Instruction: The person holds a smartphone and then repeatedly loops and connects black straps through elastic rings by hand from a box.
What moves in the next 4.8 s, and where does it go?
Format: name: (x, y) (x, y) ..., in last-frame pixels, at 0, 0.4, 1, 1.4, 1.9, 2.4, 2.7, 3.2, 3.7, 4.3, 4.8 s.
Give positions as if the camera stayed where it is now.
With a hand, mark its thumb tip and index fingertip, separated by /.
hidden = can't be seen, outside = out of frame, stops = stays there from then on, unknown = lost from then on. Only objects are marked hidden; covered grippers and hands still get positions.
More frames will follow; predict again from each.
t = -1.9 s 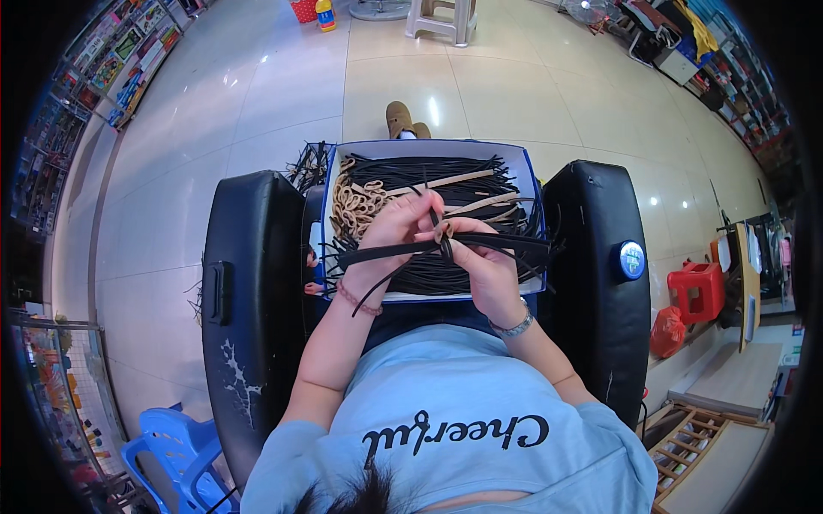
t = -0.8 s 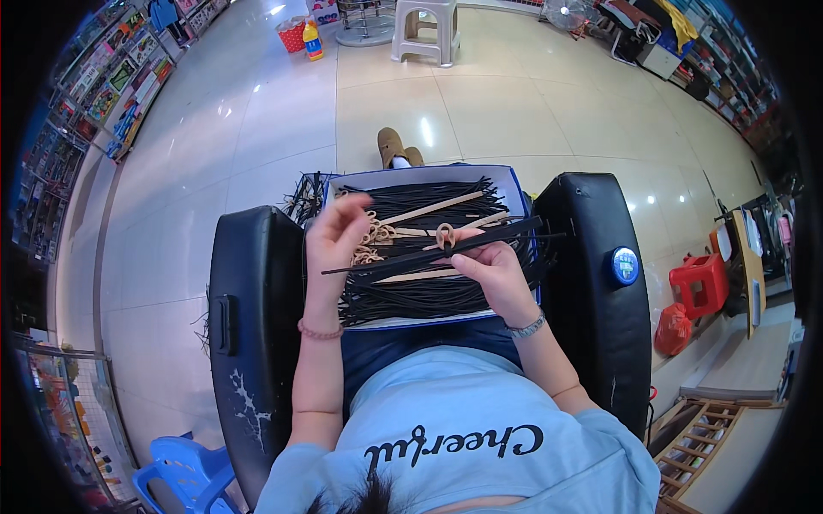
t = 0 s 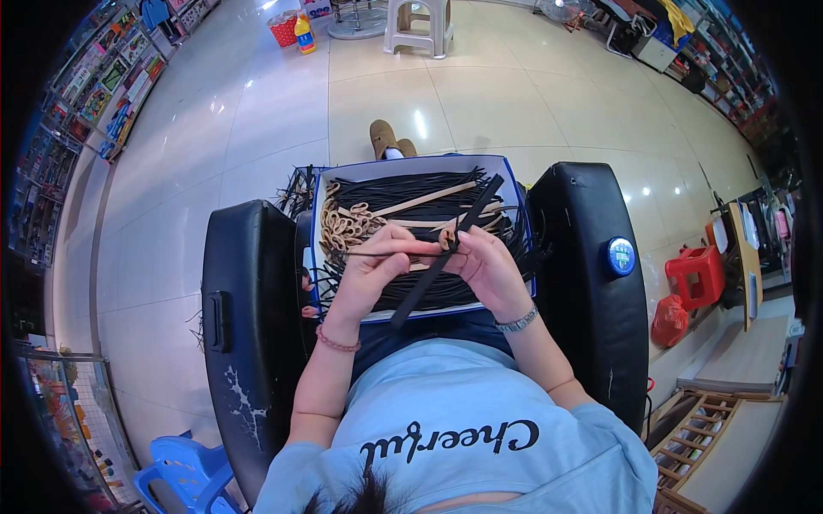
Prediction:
black strap bundle with tan knot: (449, 248) (435, 254) (433, 255) (433, 248) (439, 250) (437, 241) (437, 241) (444, 234) (445, 238) (450, 253) (449, 261)
left hand: (415, 259)/(429, 252) (406, 223)/(423, 225) (343, 190)/(351, 186) (426, 226)/(430, 216) (438, 217)/(430, 196) (437, 216)/(434, 218) (439, 209)/(438, 212) (427, 224)/(429, 218) (425, 232)/(427, 227) (426, 252)/(433, 268) (424, 255)/(426, 268)
right hand: (463, 231)/(445, 230) (438, 247)/(428, 248) (446, 241)/(431, 242) (437, 248)/(423, 247) (443, 245)/(433, 243) (440, 245)/(433, 246) (442, 245)/(433, 241) (451, 243)/(457, 222) (450, 248)/(457, 232) (457, 252)/(435, 249) (462, 236)/(442, 258)

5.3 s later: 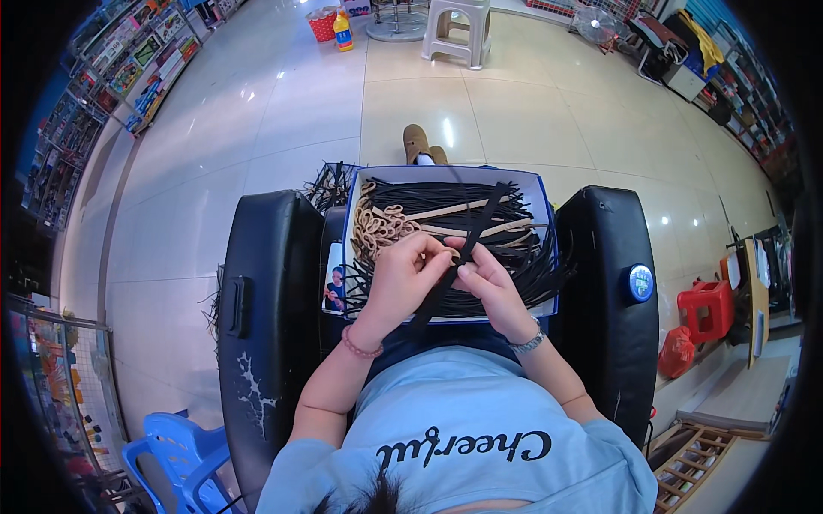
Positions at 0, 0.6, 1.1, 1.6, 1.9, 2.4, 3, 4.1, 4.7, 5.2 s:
black strap bundle with tan knot: (460, 260) (286, 114) hidden hidden hidden hidden hidden hidden hidden hidden
thin black looped cord: hidden hidden hidden (468, 273) (465, 232) (469, 191) (465, 200) (468, 201) (455, 199) (440, 191)
left hand: (436, 254)/(437, 256) (279, 105)/(269, 109) (442, 292)/(442, 287) (450, 279)/(448, 275) (452, 240)/(447, 238) (461, 192)/(457, 193) (460, 179)/(455, 183) (462, 193)/(463, 196) (452, 182)/(453, 181) (431, 157)/(429, 155)
right hand: (465, 264)/(452, 240) (522, 261)/(518, 237) (520, 260)/(518, 244) (496, 271)/(491, 261) (482, 239)/(478, 228) (476, 202)/(478, 196) (470, 186)/(472, 184) (473, 180)/(468, 178) (457, 206)/(445, 212) (449, 256)/(434, 268)

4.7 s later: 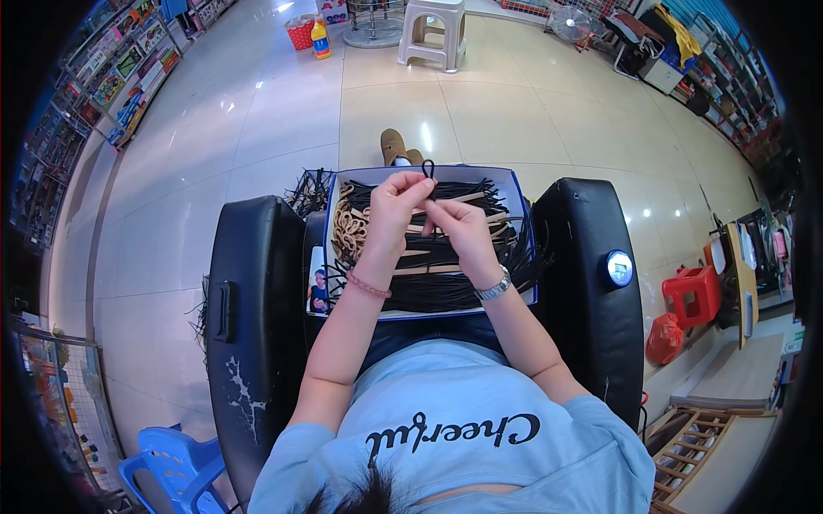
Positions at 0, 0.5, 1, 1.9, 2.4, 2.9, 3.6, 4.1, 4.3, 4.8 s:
thin black looped cord: (431, 195) (416, 189) (430, 190) (426, 193) (438, 190) (460, 233) (460, 279) (400, 247) (390, 237) (385, 234)
flat black strap bundle: hidden hidden hidden hidden hidden hidden hidden (447, 242) (450, 240) (463, 208)
left hand: (428, 179)/(428, 178) (407, 157)/(405, 155) (424, 170)/(428, 172) (419, 169)/(419, 167) (436, 185)/(439, 188) (460, 228)/(460, 228) (450, 281)/(448, 282) (400, 246)/(403, 249) (389, 240)/(391, 243) (380, 232)/(385, 235)
right hand: (433, 201)/(422, 208) (428, 250)/(414, 263) (450, 187)/(441, 179) (429, 230)/(417, 249) (447, 225)/(438, 215) (465, 219)/(452, 212) (470, 267)/(452, 254) (455, 246)/(456, 238) (455, 243)/(457, 238) (466, 216)/(464, 212)

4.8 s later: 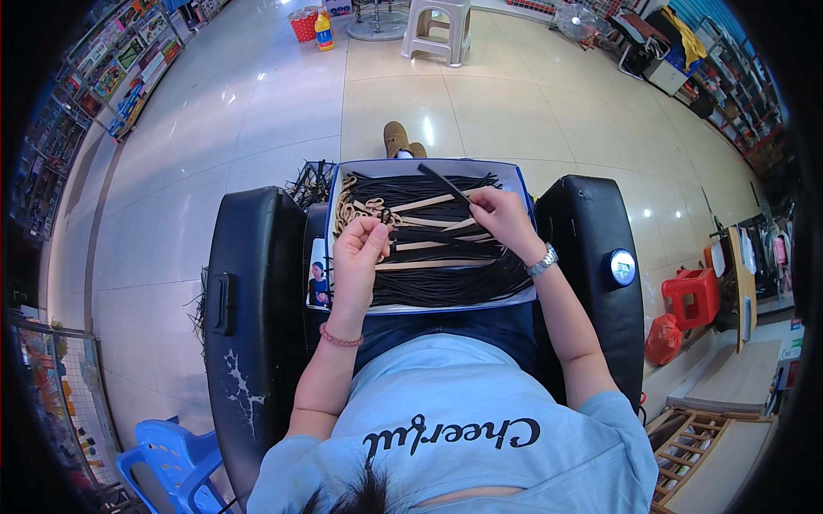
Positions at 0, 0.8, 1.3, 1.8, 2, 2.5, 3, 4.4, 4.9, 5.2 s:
thin black looped cord: (388, 226) (405, 183) (424, 183) (415, 182) (392, 187) (442, 213) (442, 213) (438, 207) (442, 217) (443, 219)
flat black strap bundle: (468, 202) (446, 230) (441, 224) (432, 223) (447, 218) (442, 215) (443, 216) (450, 213) (444, 209) (441, 212)
left hand: (384, 225)/(388, 227) (400, 184)/(405, 187) (418, 189)/(423, 191) (411, 187)/(411, 187) (399, 187)/(398, 189) (437, 219)/(440, 217) (436, 218)/(437, 217) (432, 212)/(438, 210) (440, 220)/(436, 213) (441, 220)/(439, 211)
right hand: (470, 210)/(468, 206) (453, 231)/(447, 240) (447, 222)/(433, 221) (444, 234)/(428, 233) (451, 228)/(441, 221) (452, 229)/(444, 216) (453, 227)/(448, 219) (456, 222)/(459, 214) (463, 215)/(458, 207) (454, 219)/(452, 211)

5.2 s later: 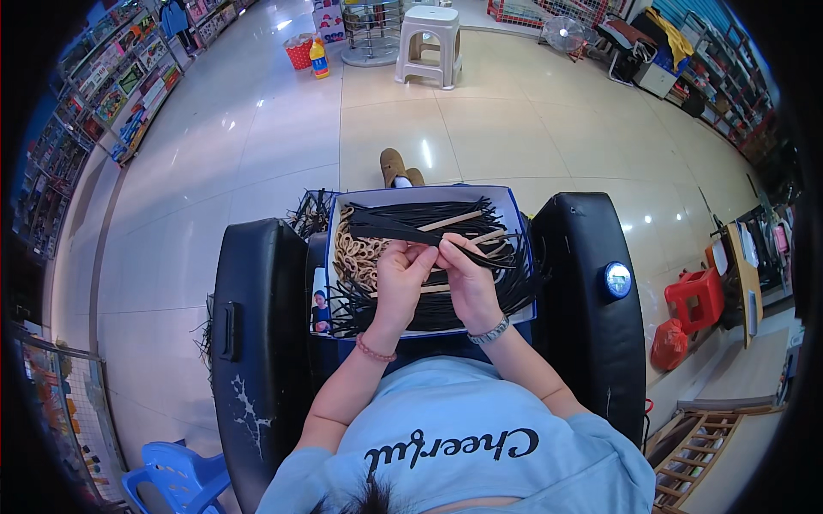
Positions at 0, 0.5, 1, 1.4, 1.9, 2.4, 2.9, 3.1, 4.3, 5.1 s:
thin black looped cord: (436, 245) (442, 247) (449, 274) (459, 276) (473, 275) (478, 277) (476, 258) (468, 257) (439, 269) (448, 260)
flat black strap bundle: (433, 239) (442, 244) (450, 254) (460, 270) (472, 276) (467, 270) (468, 237) (457, 240) (440, 261) (447, 262)
thin black cord: hidden hidden hidden hidden (411, 207) (404, 227) (434, 269) (433, 270) (457, 264) (479, 272)
left hand: (434, 247)/(432, 238) (431, 252)/(437, 251) (438, 257)/(445, 245) (418, 237)/(424, 230) (405, 210)/(405, 208) (396, 225)/(408, 214) (420, 272)/(436, 266) (427, 257)/(447, 261) (426, 268)/(427, 263) (438, 268)/(435, 264)
right hand: (446, 245)/(444, 237) (448, 247)/(446, 241) (452, 256)/(448, 248) (462, 272)/(459, 266) (478, 276)/(475, 269) (476, 262)/(470, 257) (475, 225)/(469, 227) (471, 233)/(464, 234) (444, 268)/(443, 257) (451, 267)/(450, 255)

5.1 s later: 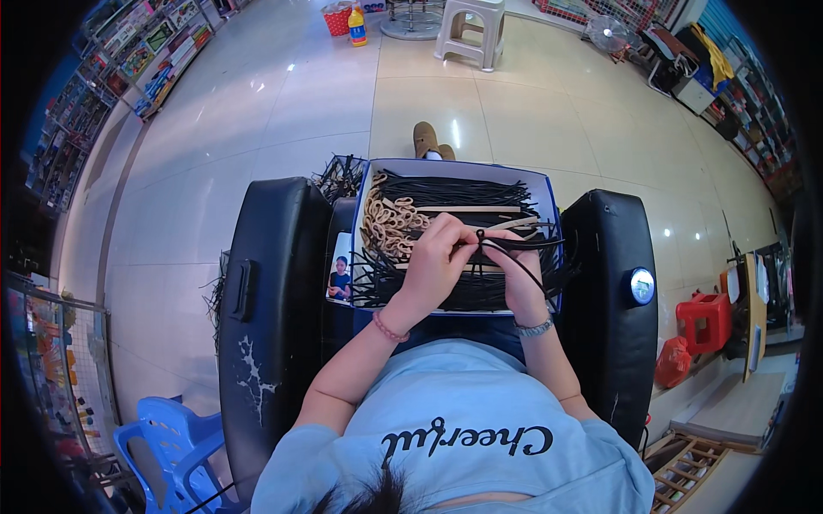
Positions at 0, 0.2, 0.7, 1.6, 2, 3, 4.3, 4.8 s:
thin black looped cord: (482, 240) (487, 239) (514, 231) (493, 235) (481, 247) hidden hidden hidden
flat black strap bundle: (481, 242) (486, 243) (507, 235) (493, 241) (486, 249) (498, 247) (495, 245) (488, 251)
thin black cord: (512, 257) (520, 258) (562, 261) (546, 266) (522, 264) hidden hidden hidden
tan elastic ring: hidden hidden hidden (443, 219) (480, 238) (494, 233) (495, 231) (487, 238)
smartphone in blue case: (339, 267) (339, 267) (339, 267) (339, 267) (339, 267) (347, 260) (166, 260) (163, 267)
left hand: (471, 247)/(468, 242) (475, 245)/(473, 241) (391, 202)/(389, 194) (440, 204)/(441, 203) (480, 228)/(481, 227) (350, 287)/(323, 259) (163, 297)/(171, 230) (163, 304)/(164, 238)
right hand: (484, 248)/(484, 235) (484, 246)/(485, 236) (512, 236)/(511, 226) (495, 241)/(494, 228) (482, 252)/(479, 239) (496, 246)/(492, 237) (500, 243)/(496, 238) (489, 250)/(485, 245)

